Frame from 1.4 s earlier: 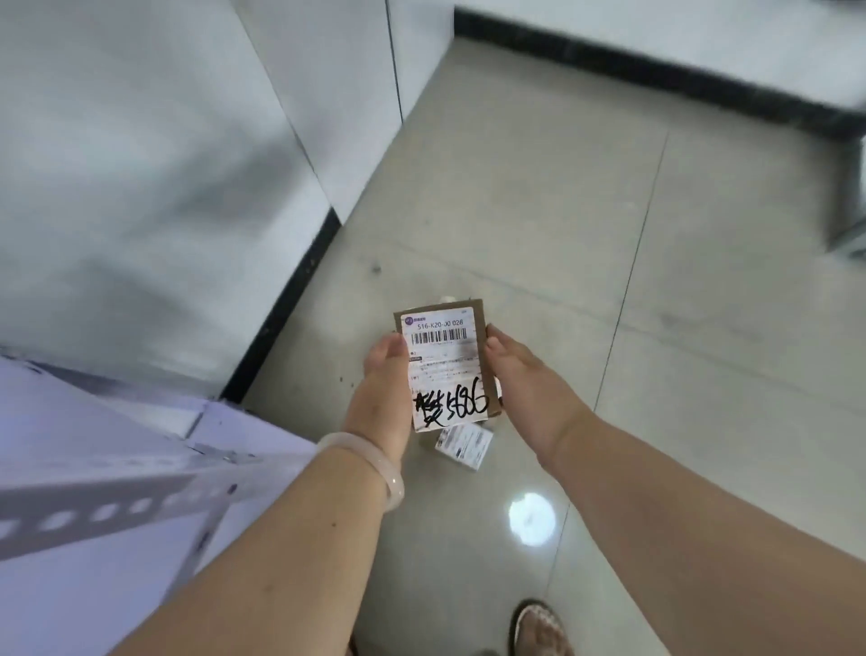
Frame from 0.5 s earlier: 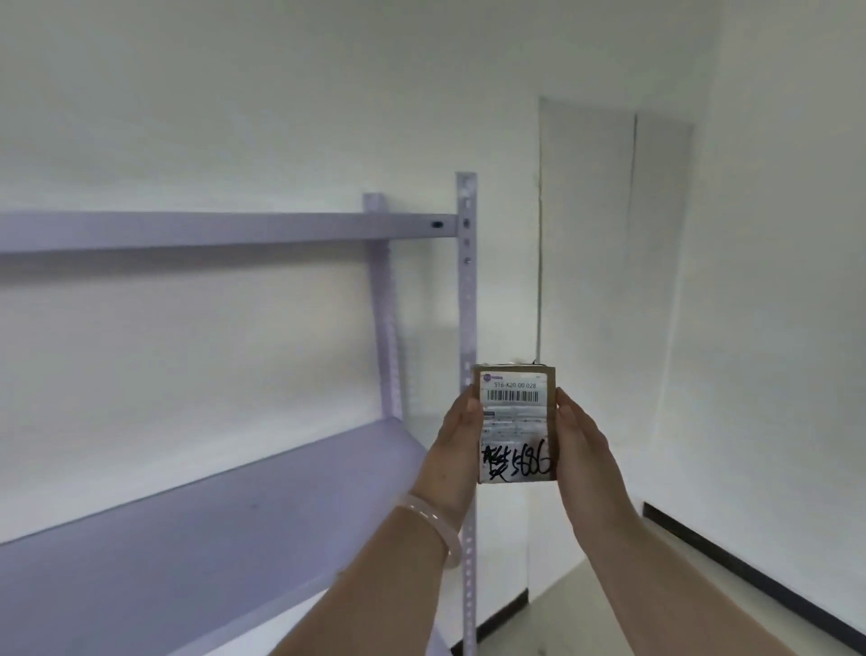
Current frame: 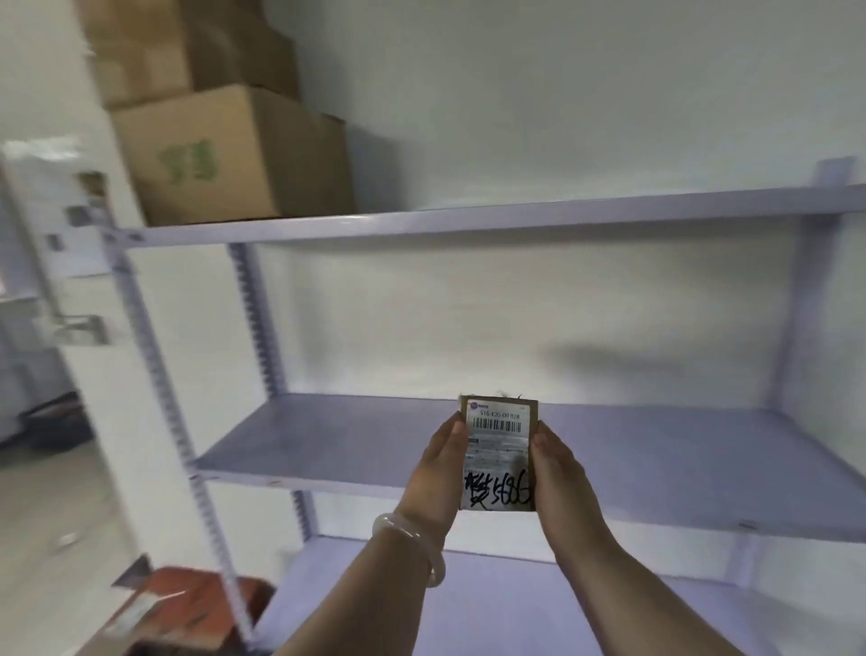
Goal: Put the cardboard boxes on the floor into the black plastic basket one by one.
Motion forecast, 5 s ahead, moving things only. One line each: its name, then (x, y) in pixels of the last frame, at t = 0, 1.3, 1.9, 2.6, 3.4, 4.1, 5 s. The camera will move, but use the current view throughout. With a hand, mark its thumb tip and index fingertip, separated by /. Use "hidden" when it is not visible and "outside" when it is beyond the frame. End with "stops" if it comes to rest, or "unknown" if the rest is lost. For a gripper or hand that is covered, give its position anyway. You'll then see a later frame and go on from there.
small cardboard box with handwritten 5686: (498, 453) (12, 542) outside outside outside outside outside
left hand: (465, 420)/(491, 413) outside/(33, 524) (128, 629)/(144, 642) outside outside outside outside
right hand: (534, 438)/(500, 426) (91, 502)/(64, 525) (170, 633)/(172, 644) outside outside outside outside

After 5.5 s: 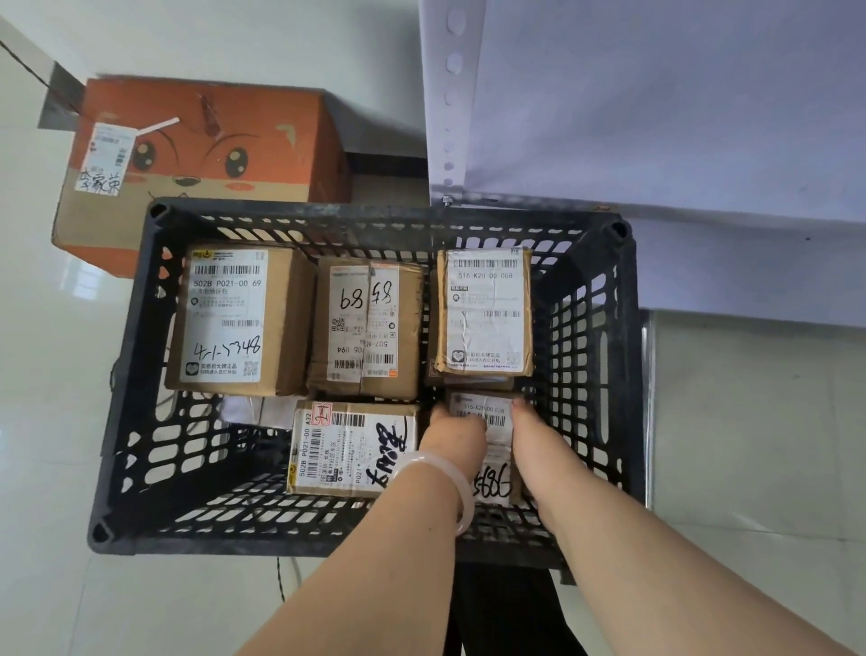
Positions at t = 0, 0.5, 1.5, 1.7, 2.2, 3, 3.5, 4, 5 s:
left hand: (471, 423)/(447, 402) (458, 354)/(459, 340) unknown
right hand: (513, 395)/(512, 405) (595, 345)/(564, 351) unknown

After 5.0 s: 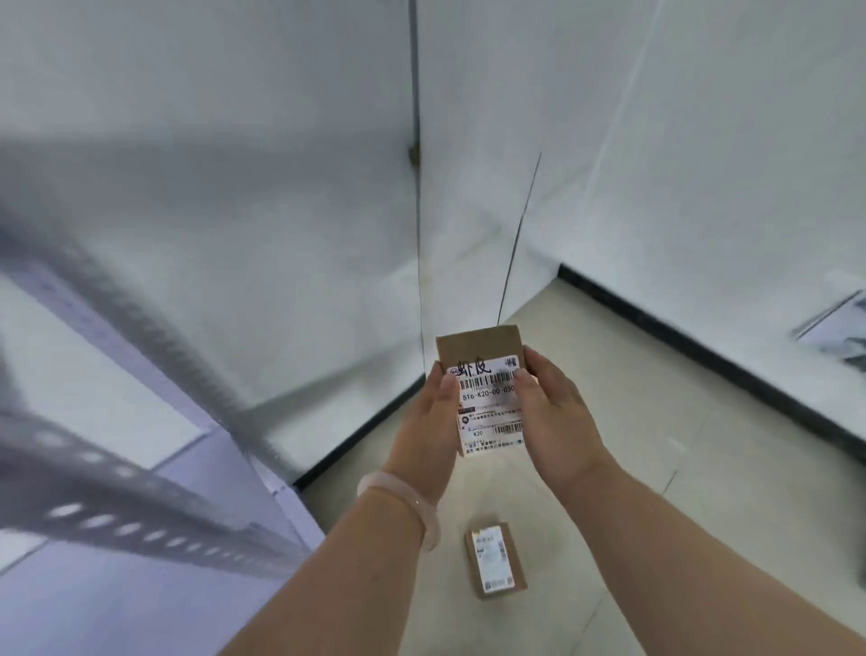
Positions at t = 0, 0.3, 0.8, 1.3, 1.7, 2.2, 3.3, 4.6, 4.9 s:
small cardboard box with handwritten 虾皮: (484, 390) (515, 174) hidden hidden hidden hidden hidden hidden hidden
right hand: (518, 366)/(505, 342) outside unknown

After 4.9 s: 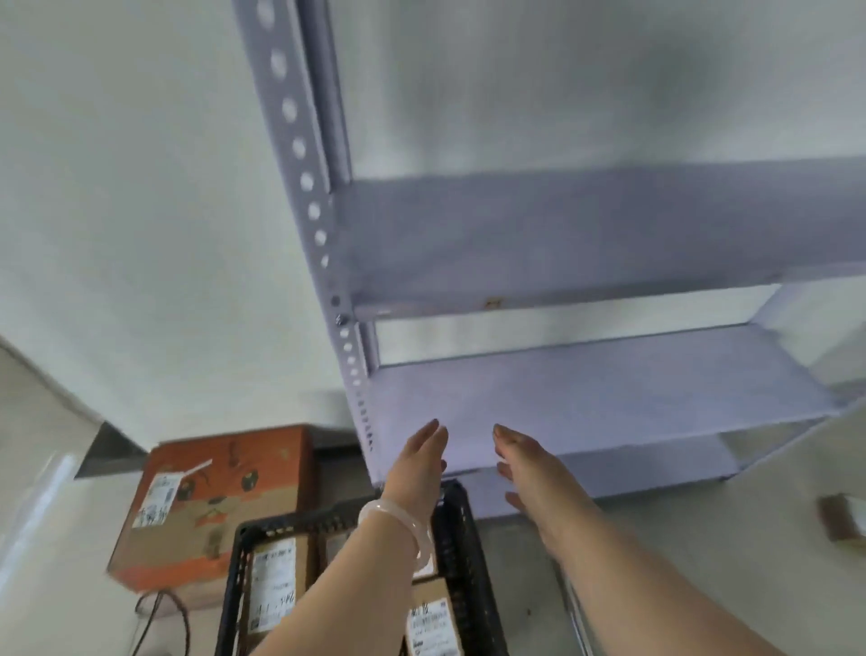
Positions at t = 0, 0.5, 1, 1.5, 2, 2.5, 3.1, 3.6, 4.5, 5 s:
larger cardboard box with yellow-cornered white label: (844, 519) (844, 519) (844, 519) (844, 519) (844, 519) (844, 519) (844, 519) (862, 524) outside outside
left hand: (445, 429)/(440, 418) outside outside outside outside outside outside outside/(845, 496) outside outside
right hand: (496, 424)/(489, 420) outside unknown

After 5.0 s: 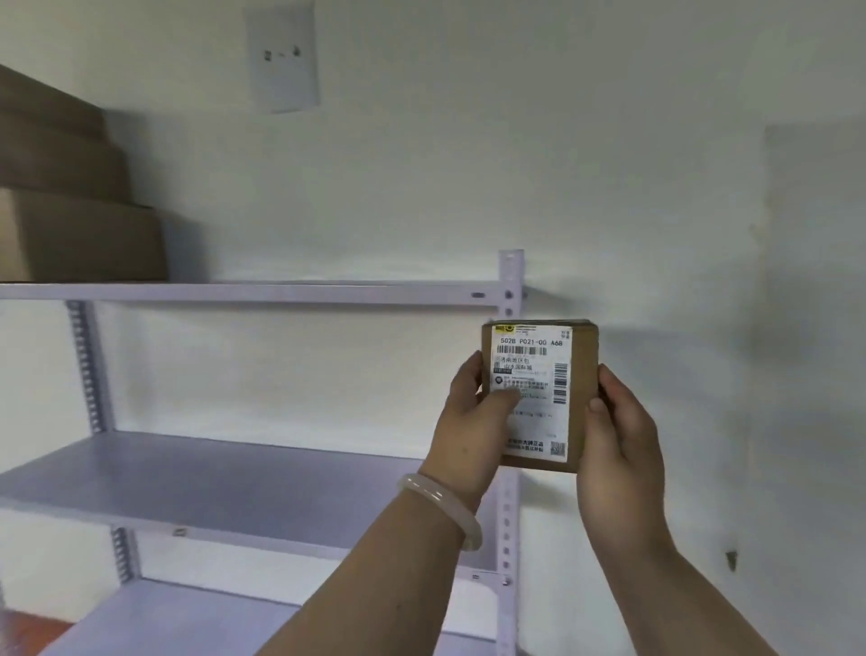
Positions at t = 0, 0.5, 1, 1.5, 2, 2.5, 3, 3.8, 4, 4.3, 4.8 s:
larger cardboard box with yellow-cornered white label: (539, 394) outside outside outside outside outside outside outside outside outside outside
left hand: (519, 389)/(524, 355) outside outside outside outside outside outside outside outside outside outside
right hand: (593, 403)/(568, 365) (37, 471)/(23, 459) outside outside outside outside outside outside outside outside outside

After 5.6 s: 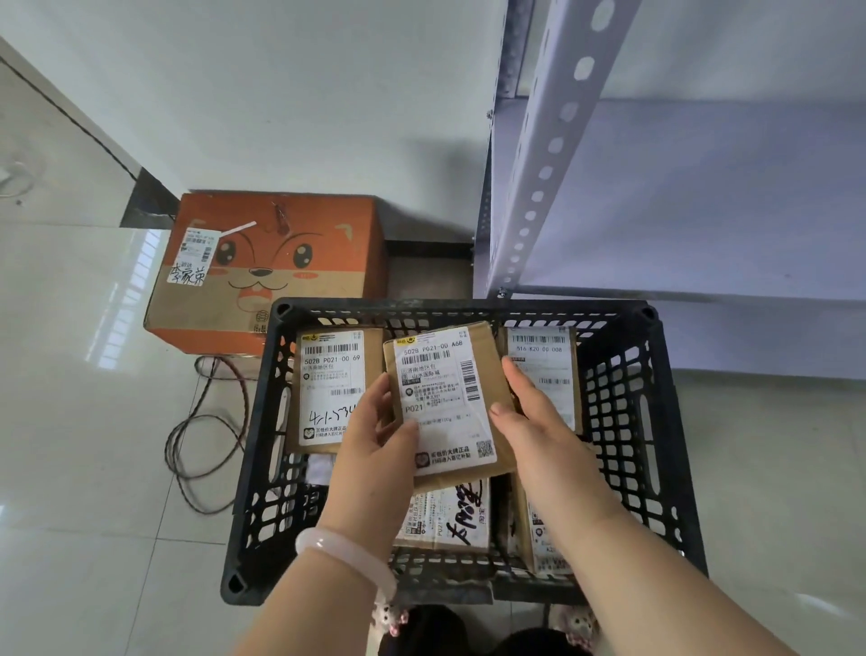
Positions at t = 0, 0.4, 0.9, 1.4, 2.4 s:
larger cardboard box with yellow-cornered white label: (448, 404) (449, 388) (442, 394) (444, 380) (443, 392)
right hand: (494, 395)/(505, 343) (510, 393)/(504, 361) (497, 421)/(500, 389) (484, 415)/(498, 360) (490, 412)/(505, 362)

